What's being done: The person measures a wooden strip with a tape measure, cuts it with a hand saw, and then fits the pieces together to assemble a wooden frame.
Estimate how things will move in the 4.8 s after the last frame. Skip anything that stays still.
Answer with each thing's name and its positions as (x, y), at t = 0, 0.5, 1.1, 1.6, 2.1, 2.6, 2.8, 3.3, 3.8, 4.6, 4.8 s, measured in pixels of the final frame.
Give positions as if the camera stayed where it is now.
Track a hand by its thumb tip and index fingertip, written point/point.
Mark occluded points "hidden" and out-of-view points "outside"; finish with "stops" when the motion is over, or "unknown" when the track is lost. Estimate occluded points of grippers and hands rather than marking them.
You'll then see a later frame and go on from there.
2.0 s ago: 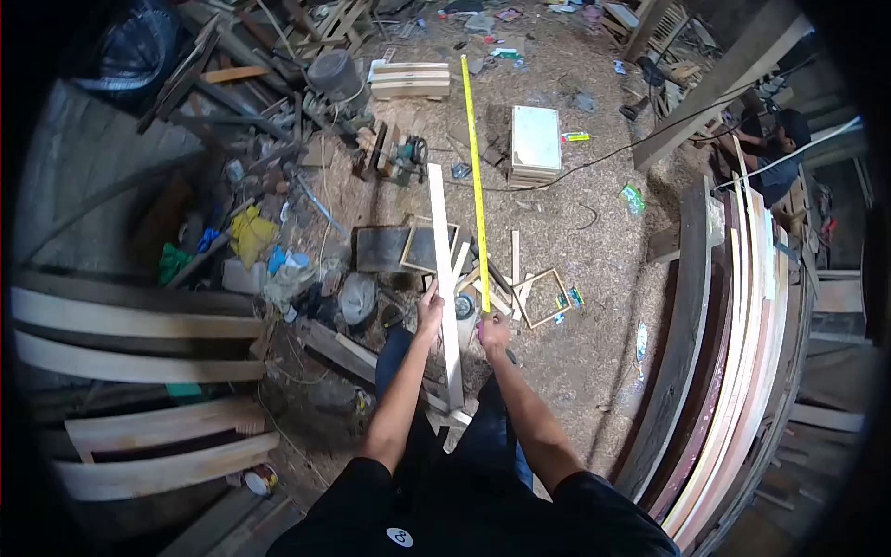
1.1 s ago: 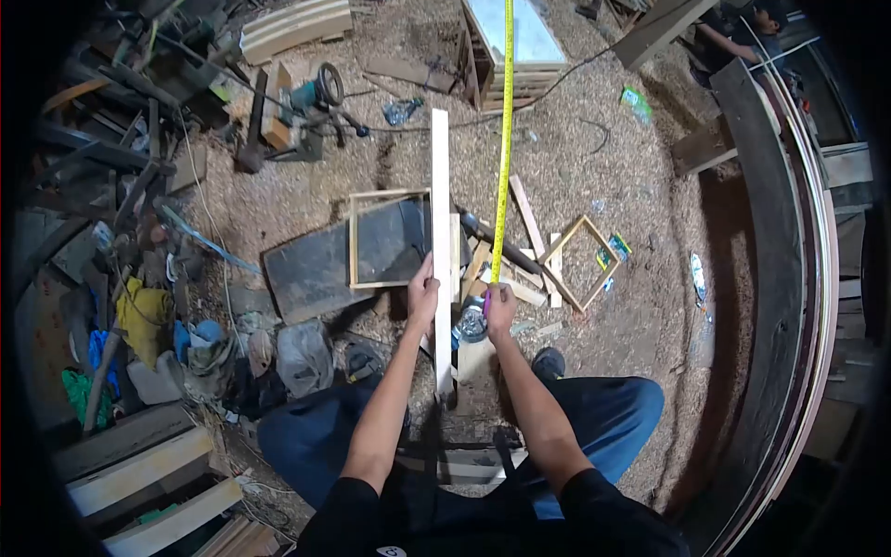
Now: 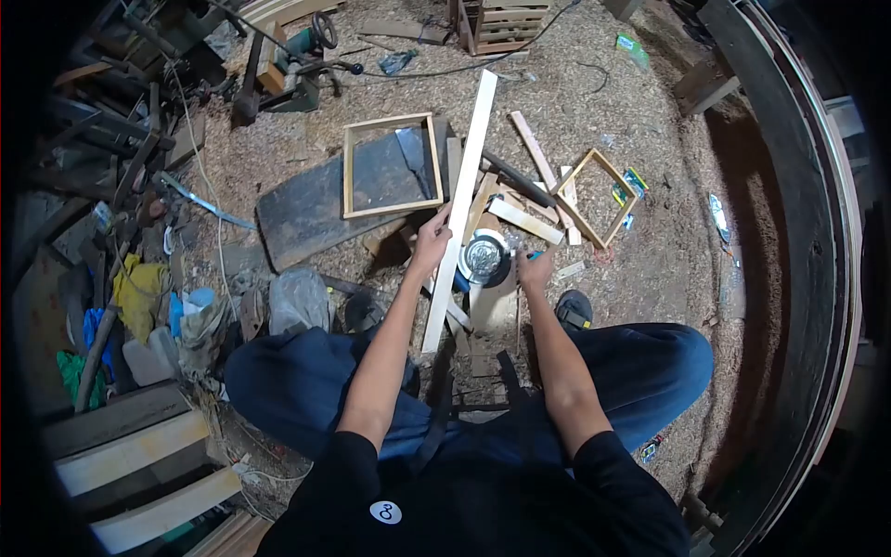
long pale wooden strip: (458, 216) (479, 218) (500, 204) (491, 216) (489, 228) (493, 225) (497, 226) (570, 181) (817, 203) hidden (849, 388)
left hand: (449, 233)/(450, 202) (460, 240)/(459, 216) (463, 228)/(466, 219) (462, 230)/(465, 227) (462, 233)/(465, 228) (468, 233)/(471, 229) (470, 234)/(472, 231) (533, 188)/(535, 185) (793, 170)/(783, 174) unknown
right hand: (521, 251)/(549, 244) (481, 223)/(481, 221) (492, 217)/(490, 214) (491, 223)/(489, 217) (493, 232)/(493, 221) (498, 229)/(497, 223) (502, 230)/(500, 225) (569, 186)/(566, 185) (834, 209)/(821, 207) unknown

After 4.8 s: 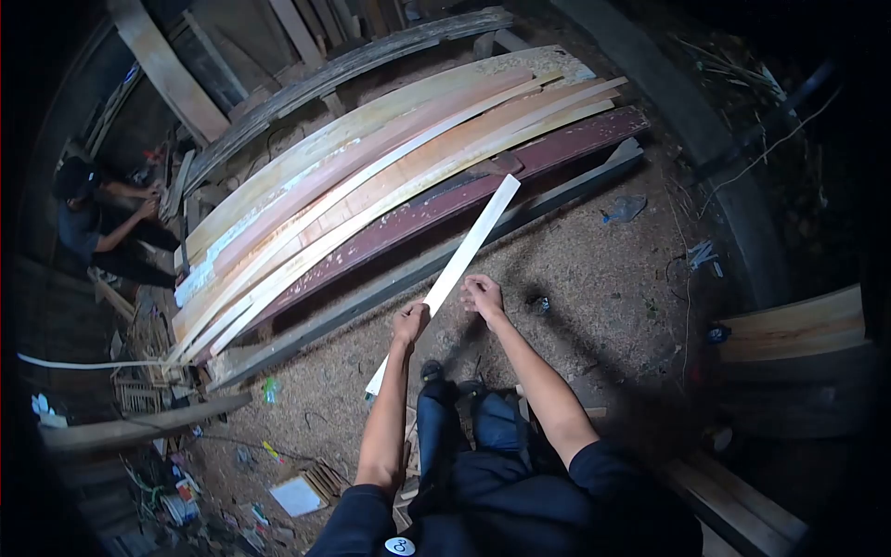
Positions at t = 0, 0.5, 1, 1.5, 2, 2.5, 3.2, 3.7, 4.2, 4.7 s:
long pale wooden strip: (444, 284) (468, 213) (479, 180) (473, 176) (480, 195) (468, 192) (469, 204) stops
hand saw with wooden handle: (473, 174) (473, 174) (487, 176) (486, 167) (506, 159) (508, 159) (506, 171) (508, 202) (502, 209) (503, 211)
left hand: (420, 305)/(425, 302) (447, 227)/(450, 228) (469, 203)/(473, 204) (473, 199)/(472, 196) (485, 215)/(483, 214) (485, 212)/(480, 212) (481, 223)/(477, 223) (479, 221)/(475, 222) (479, 221)/(478, 225) (481, 221)/(476, 231)
right hand: (465, 280)/(465, 279) (500, 195)/(502, 191) (504, 156)/(513, 145) (517, 149)/(513, 146) (530, 126)/(526, 131) (533, 138)/(536, 139) (554, 166)/(543, 159) (532, 183)/(535, 174) (529, 189)/(530, 180) (526, 195)/(531, 185)

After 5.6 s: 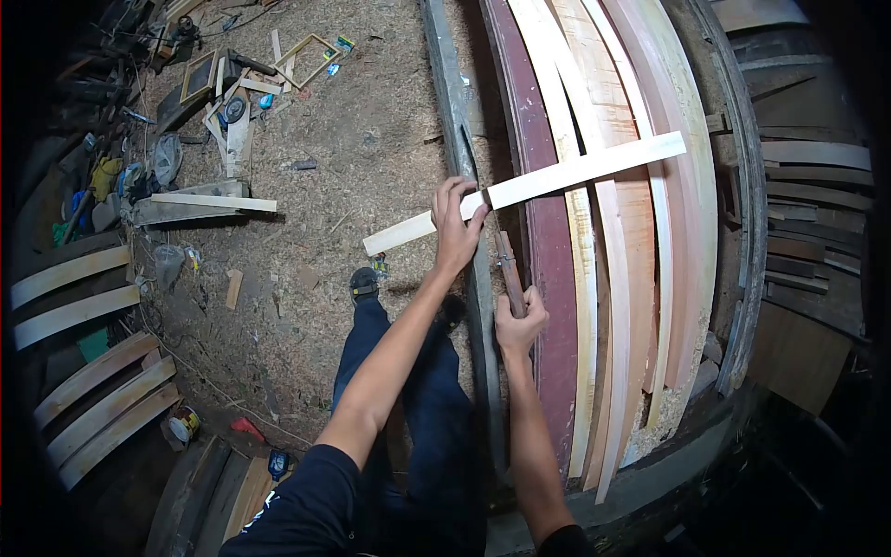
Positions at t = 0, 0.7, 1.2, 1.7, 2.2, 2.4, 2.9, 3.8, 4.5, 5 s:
hand saw with wooden handle: (500, 234) (488, 222) (503, 232) (483, 208) (485, 206) (486, 206) (487, 210) (502, 234) (482, 194) (484, 196)
right hand: (509, 294)/(523, 310) (491, 287)/(504, 300) (510, 298)/(519, 320) (488, 271)/(502, 290) (488, 277)/(496, 286) (489, 276)/(497, 284) (490, 274)/(494, 285) (503, 305)/(509, 318) (481, 255)/(490, 276) (480, 258)/(487, 275)

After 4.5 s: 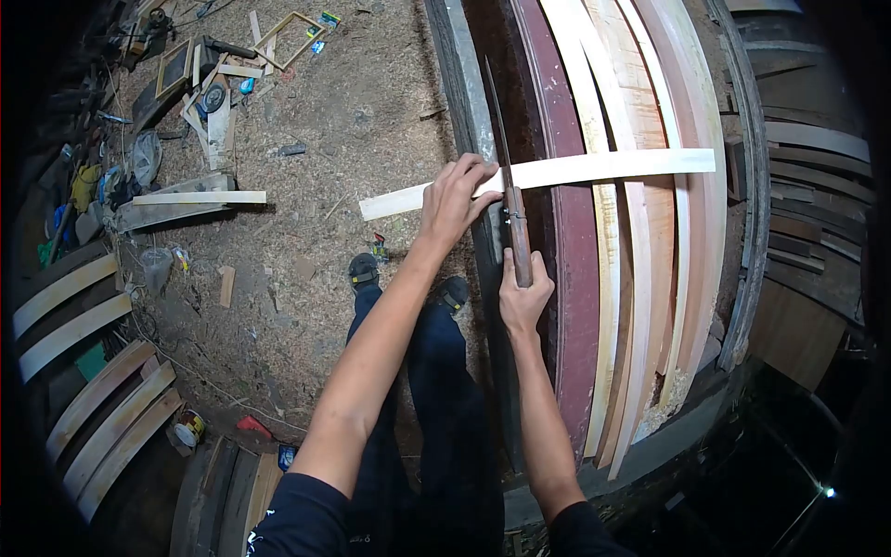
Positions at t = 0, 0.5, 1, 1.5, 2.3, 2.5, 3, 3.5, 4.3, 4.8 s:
long pale wooden strip: (537, 174) (541, 171) (538, 173) (538, 172) (552, 164) (550, 163) (544, 162) (544, 163) (551, 160) (554, 161)
hand saw with wooden handle: (510, 184) (510, 185) (524, 244) (523, 249) (531, 271) (528, 243) (512, 203) (517, 194) (515, 195) (524, 215)
right hand: (511, 251)/(520, 273) (509, 255)/(516, 272) (526, 310)/(533, 325) (520, 316)/(527, 328) (532, 340)/(543, 360) (528, 312)/(540, 333) (522, 268)/(540, 291) (523, 260)/(540, 282) (529, 260)/(540, 277) (537, 275)/(547, 294)

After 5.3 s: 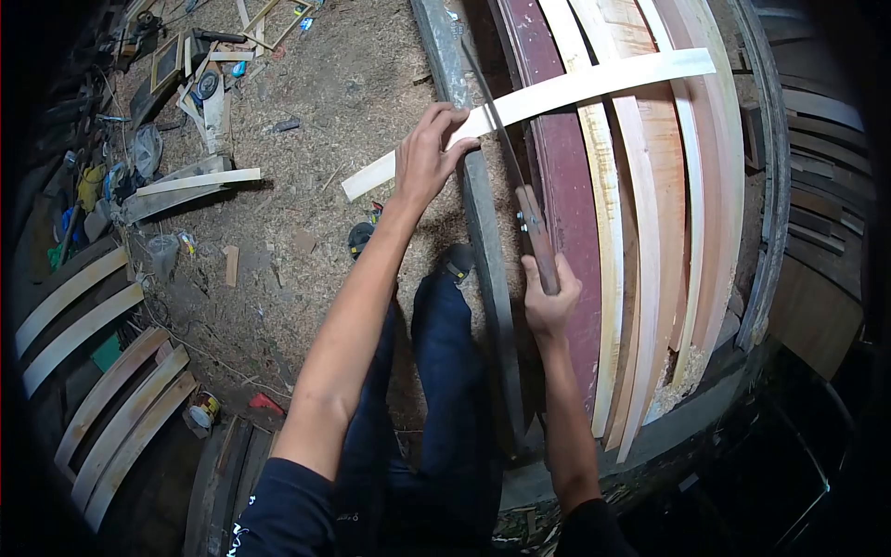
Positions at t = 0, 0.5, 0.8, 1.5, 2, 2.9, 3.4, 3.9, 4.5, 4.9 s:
hand saw with wooden handle: (518, 175) (483, 138) (483, 140) (505, 193) (490, 159) (504, 180) (505, 190) (489, 151) (495, 168) (505, 185)
right hand: (525, 258)/(540, 280) (496, 210)/(515, 234) (495, 208)/(511, 230) (518, 264)/(531, 284) (500, 226)/(513, 248) (520, 259)/(533, 278) (519, 267)/(530, 283) (504, 230)/(518, 247) (511, 251)/(525, 259) (519, 255)/(530, 273)

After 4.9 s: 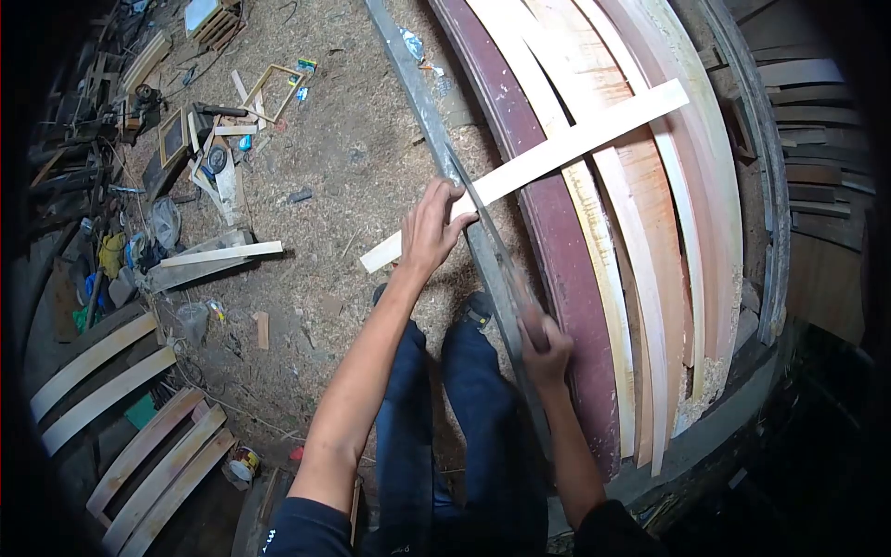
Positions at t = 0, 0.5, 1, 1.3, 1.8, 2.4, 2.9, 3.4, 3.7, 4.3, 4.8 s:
long pale wooden strip: (523, 168) (526, 168) (526, 165) (525, 165) (531, 189) (424, 182) (425, 134) (291, 95) (159, 76) (80, 158) (63, 152)
hand saw with wooden handle: (504, 256) (500, 245) (481, 218) (492, 238) (491, 240) (560, 156) (575, 173) (564, 182) (575, 175) stops
left hand: (475, 215)/(456, 192) (476, 216)/(459, 194) (475, 215)/(460, 196) (477, 217)/(460, 196) (477, 228)/(464, 203) (425, 216)/(396, 187) (388, 221)/(373, 208) (283, 238)/(263, 214) (177, 248)/(172, 233) (91, 224)/(92, 207) (71, 164)/(76, 163)
right hand: (524, 314)/(536, 328) (521, 317)/(534, 326) (512, 286)/(526, 296) (523, 311)/(536, 320) (506, 303)/(525, 324) (559, 270)/(577, 267) (587, 265)/(607, 257) (580, 277)/(602, 264) (327, 188)/(358, 162) (80, 215)/(91, 177) (84, 167)/(89, 147)

